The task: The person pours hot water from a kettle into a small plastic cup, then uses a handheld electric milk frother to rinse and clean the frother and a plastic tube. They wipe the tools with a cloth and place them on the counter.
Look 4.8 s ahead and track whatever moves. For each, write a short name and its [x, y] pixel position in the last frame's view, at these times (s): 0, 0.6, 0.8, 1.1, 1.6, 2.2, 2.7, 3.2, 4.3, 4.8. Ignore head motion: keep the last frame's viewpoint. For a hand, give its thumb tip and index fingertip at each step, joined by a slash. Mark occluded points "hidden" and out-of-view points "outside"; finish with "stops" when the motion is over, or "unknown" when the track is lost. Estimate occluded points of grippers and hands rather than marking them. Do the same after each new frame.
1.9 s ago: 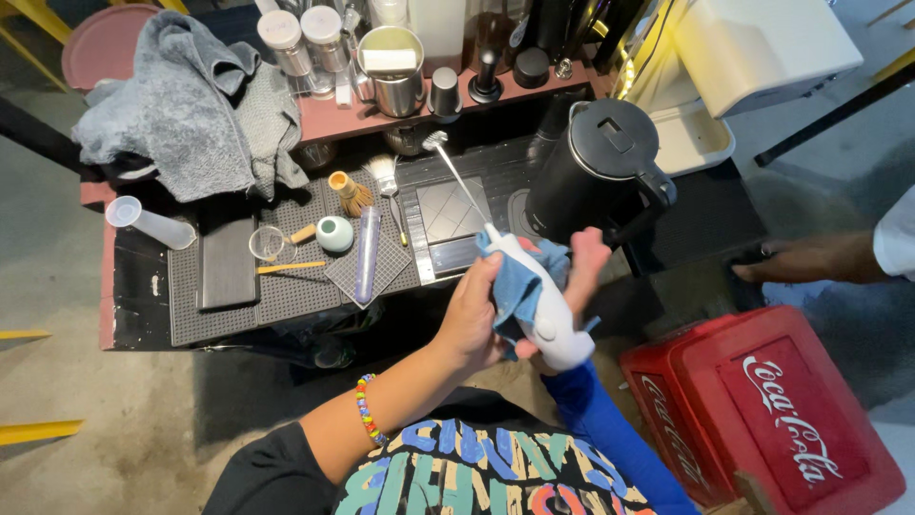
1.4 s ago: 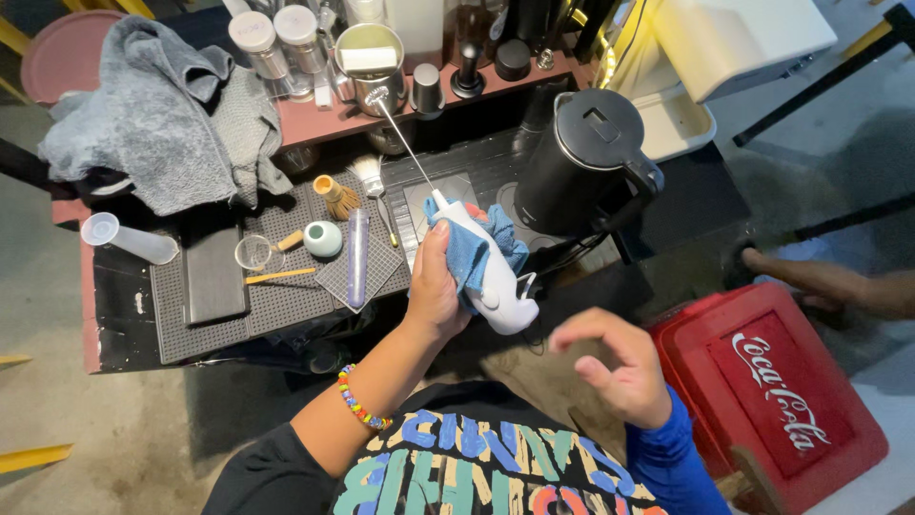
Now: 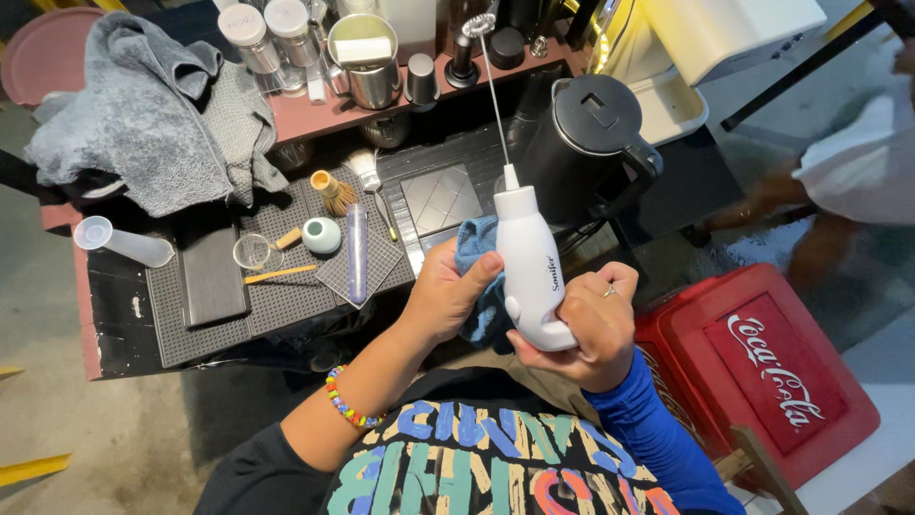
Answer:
white handheld milk frother: [529, 257] [493, 256] [486, 269] [480, 281] [445, 260] [372, 298] [380, 313] [396, 289] [365, 262] [282, 348]
small blue cloth: [483, 272] [488, 276] [486, 274] [483, 259] [450, 253] [374, 278] [373, 284] [407, 271] [338, 349] [329, 423]
left hand: [497, 259]/[511, 246] [516, 270]/[507, 244] [479, 219]/[498, 238] [449, 212]/[480, 231] [466, 271]/[442, 222] [330, 240]/[361, 254] [317, 287]/[375, 235] [356, 305]/[395, 235] [296, 346]/[331, 283] [338, 415]/[273, 368]
right hand: [513, 331]/[561, 321] [498, 329]/[521, 321] [487, 332]/[510, 326] [486, 354]/[518, 331] [461, 346]/[489, 326] [399, 371]/[426, 347] [438, 377]/[429, 332] [420, 373]/[431, 332] [391, 367]/[389, 301] [365, 423]/[354, 370]

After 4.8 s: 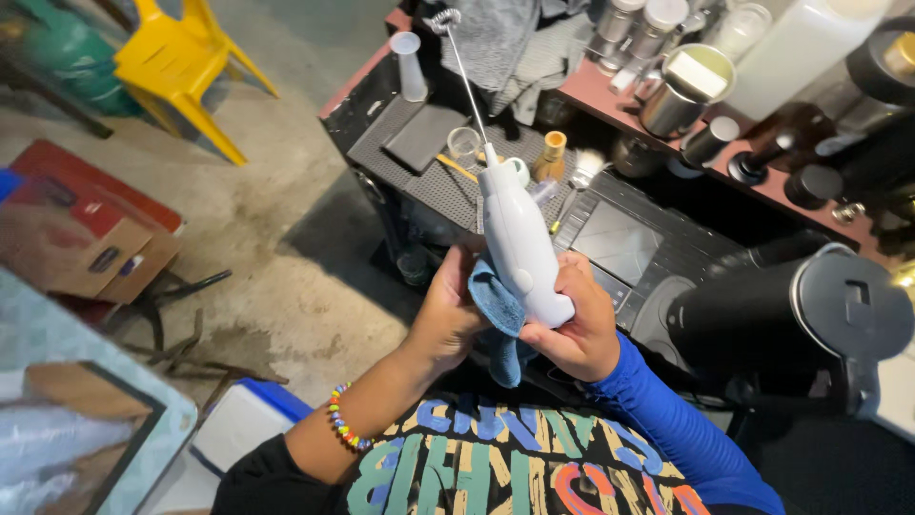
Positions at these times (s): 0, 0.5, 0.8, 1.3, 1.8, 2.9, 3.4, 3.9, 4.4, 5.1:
white handheld milk frother: [518, 236] [384, 263] [337, 306] [386, 310] [392, 290] [418, 322] [440, 320] [442, 329] [443, 337] [429, 306]
small blue cloth: [496, 312] [404, 331] [375, 340] [358, 363] [371, 361] [368, 381] [396, 409] [410, 407] [400, 414] [397, 396]
left hand: [512, 312]/[495, 243] [397, 315]/[381, 271] [358, 331]/[340, 295] [337, 364]/[325, 315] [338, 360]/[329, 328] [362, 374]/[355, 357] [393, 405]/[390, 370] [396, 386]/[403, 361] [374, 392]/[403, 365] [373, 385]/[375, 336]
right hand: [517, 336]/[540, 297] [429, 346]/[425, 317] [396, 407]/[376, 351] [388, 343]/[361, 289] [393, 313]/[378, 263] [429, 357]/[402, 287] [467, 340]/[416, 275] [458, 367]/[424, 297] [453, 378]/[424, 310] [436, 335]/[413, 262]

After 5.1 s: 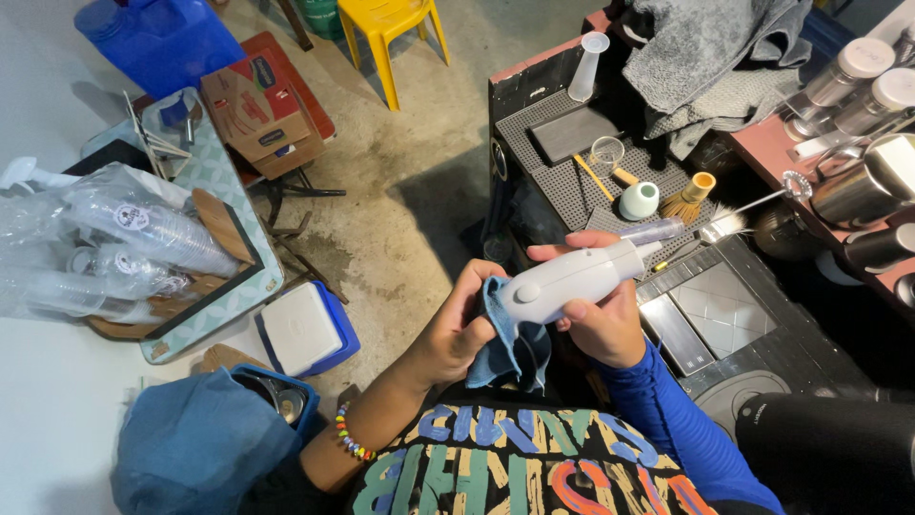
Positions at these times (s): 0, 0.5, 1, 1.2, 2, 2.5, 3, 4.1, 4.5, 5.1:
white handheld milk frother: [575, 278] [565, 275] [559, 278] [554, 281] [568, 288] [597, 315] [582, 291] [544, 314] [550, 315] [561, 290]
small blue cloth: [506, 343] [490, 337] [490, 343] [488, 342] [523, 325] [522, 342] [527, 331] [545, 331] [541, 327] [554, 299]
left hand: [496, 320]/[506, 284] [490, 324]/[498, 285] [488, 326]/[494, 289] [487, 323]/[491, 288] [528, 310]/[511, 267] [528, 320]/[538, 280] [541, 320]/[533, 271] [558, 342]/[531, 279] [546, 332]/[528, 293] [543, 303]/[565, 259]
right hand: [573, 304]/[575, 234] [564, 301]/[563, 236] [554, 304]/[555, 238] [542, 307]/[551, 242] [543, 326]/[551, 260] [595, 351]/[576, 264] [586, 317]/[583, 243] [541, 364]/[557, 292] [541, 359]/[562, 296] [553, 298]/[580, 257]

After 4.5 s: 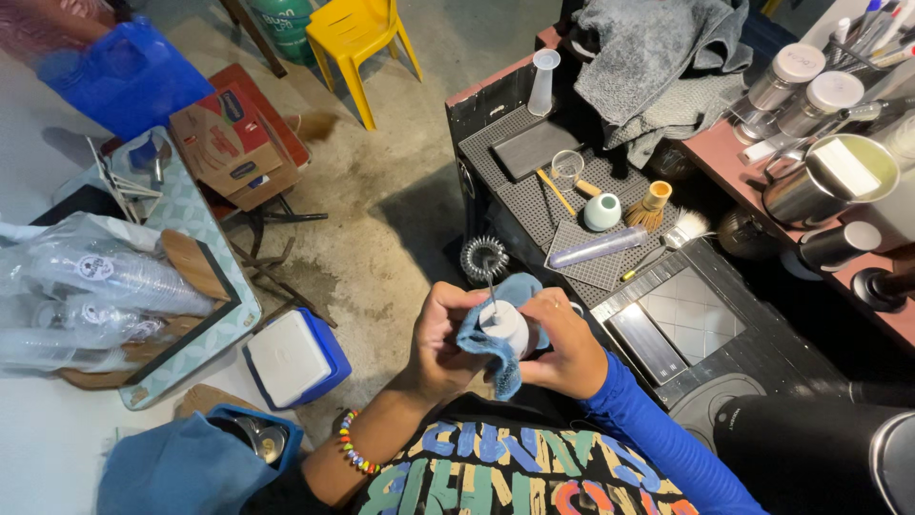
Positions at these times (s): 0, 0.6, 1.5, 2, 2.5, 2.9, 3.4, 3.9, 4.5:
white handheld milk frother: [505, 328] [513, 301] [496, 327] [508, 350] [517, 373] [529, 392] [515, 374] [535, 316] [519, 319]
small blue cloth: [493, 340] [504, 311] [464, 323] [477, 324] [475, 341] [494, 346] [484, 317] [511, 313] [502, 304]
left hand: [498, 345]/[478, 308] [493, 317]/[512, 271] [460, 313]/[496, 297] [477, 325]/[501, 302] [481, 347]/[477, 338] [494, 368]/[484, 349] [494, 298]/[509, 308] [505, 341]/[515, 288] [500, 319]/[519, 288]
right hand: [500, 371]/[513, 308] [508, 309]/[525, 268] [490, 361]/[496, 284] [512, 404]/[489, 311] [552, 403]/[501, 365] [566, 397]/[499, 374] [535, 418]/[496, 352] [511, 335]/[543, 287] [501, 321]/[527, 289]

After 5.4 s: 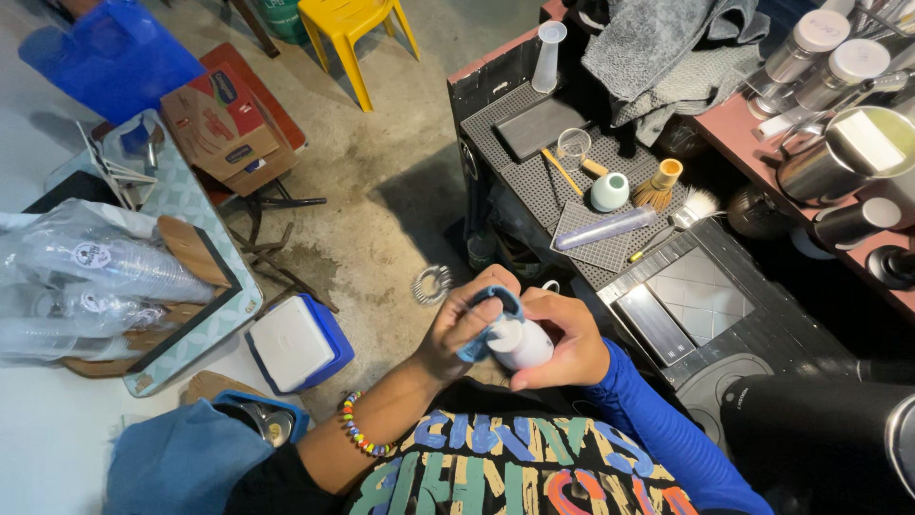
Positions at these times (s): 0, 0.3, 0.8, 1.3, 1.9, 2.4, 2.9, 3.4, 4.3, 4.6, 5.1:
white handheld milk frother: [520, 342] [510, 309] [491, 270] [476, 271] [495, 319] [487, 319] [481, 304] [495, 313] [537, 273] [532, 264] [503, 287]
small blue cloth: [489, 318] [472, 301] [487, 290] [481, 296] [490, 328] [480, 317] [475, 305] [484, 324] [523, 338] [530, 345] [481, 274]
left hand: [494, 309]/[513, 319] [456, 266]/[497, 256] [484, 282]/[489, 257] [470, 275]/[470, 258] [471, 304]/[483, 275] [456, 293]/[469, 268] [452, 286]/[461, 260] [463, 302]/[476, 268] [522, 328]/[512, 260] [520, 319]/[518, 288] [458, 283]/[478, 281]
right hand: [515, 389]/[515, 316] [504, 350]/[510, 289] [493, 308]/[501, 258] [466, 331]/[491, 266] [530, 291]/[466, 310] [511, 299]/[485, 310] [509, 346]/[482, 303] [537, 309]/[494, 341] [545, 329]/[541, 269] [555, 317]/[545, 266] [516, 334]/[557, 277]

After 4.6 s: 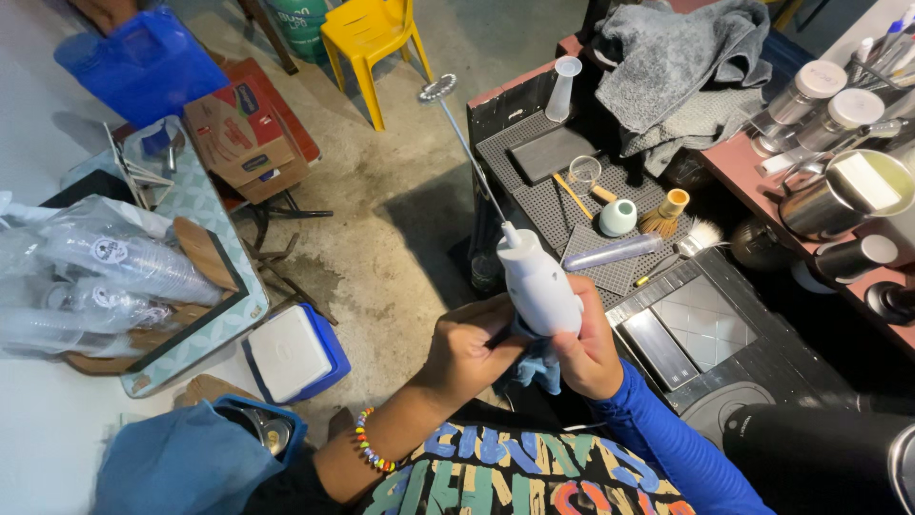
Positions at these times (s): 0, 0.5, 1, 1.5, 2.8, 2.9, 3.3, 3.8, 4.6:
white handheld milk frother: [538, 283] [511, 304] [503, 297] [497, 258] [505, 299] [511, 301] [527, 263] [585, 269] [596, 282]
small blue cloth: [536, 360] [488, 291] [484, 326] [535, 296] [502, 281] [507, 280] [543, 282] [554, 290] [543, 299]
left hand: [526, 335]/[527, 304] [466, 299]/[484, 299] [442, 291]/[457, 295] [527, 345]/[535, 306] [474, 272]/[483, 248] [479, 270]/[486, 243] [514, 277]/[523, 239] [568, 304]/[564, 273] [537, 294]/[541, 284]
right hand: [559, 335]/[550, 287] [521, 350]/[564, 296] [524, 327]/[567, 307] [535, 316]/[566, 299] [542, 374]/[554, 312] [544, 371]/[551, 319] [538, 343]/[573, 301] [606, 291]/[608, 267] [614, 279]/[591, 273]

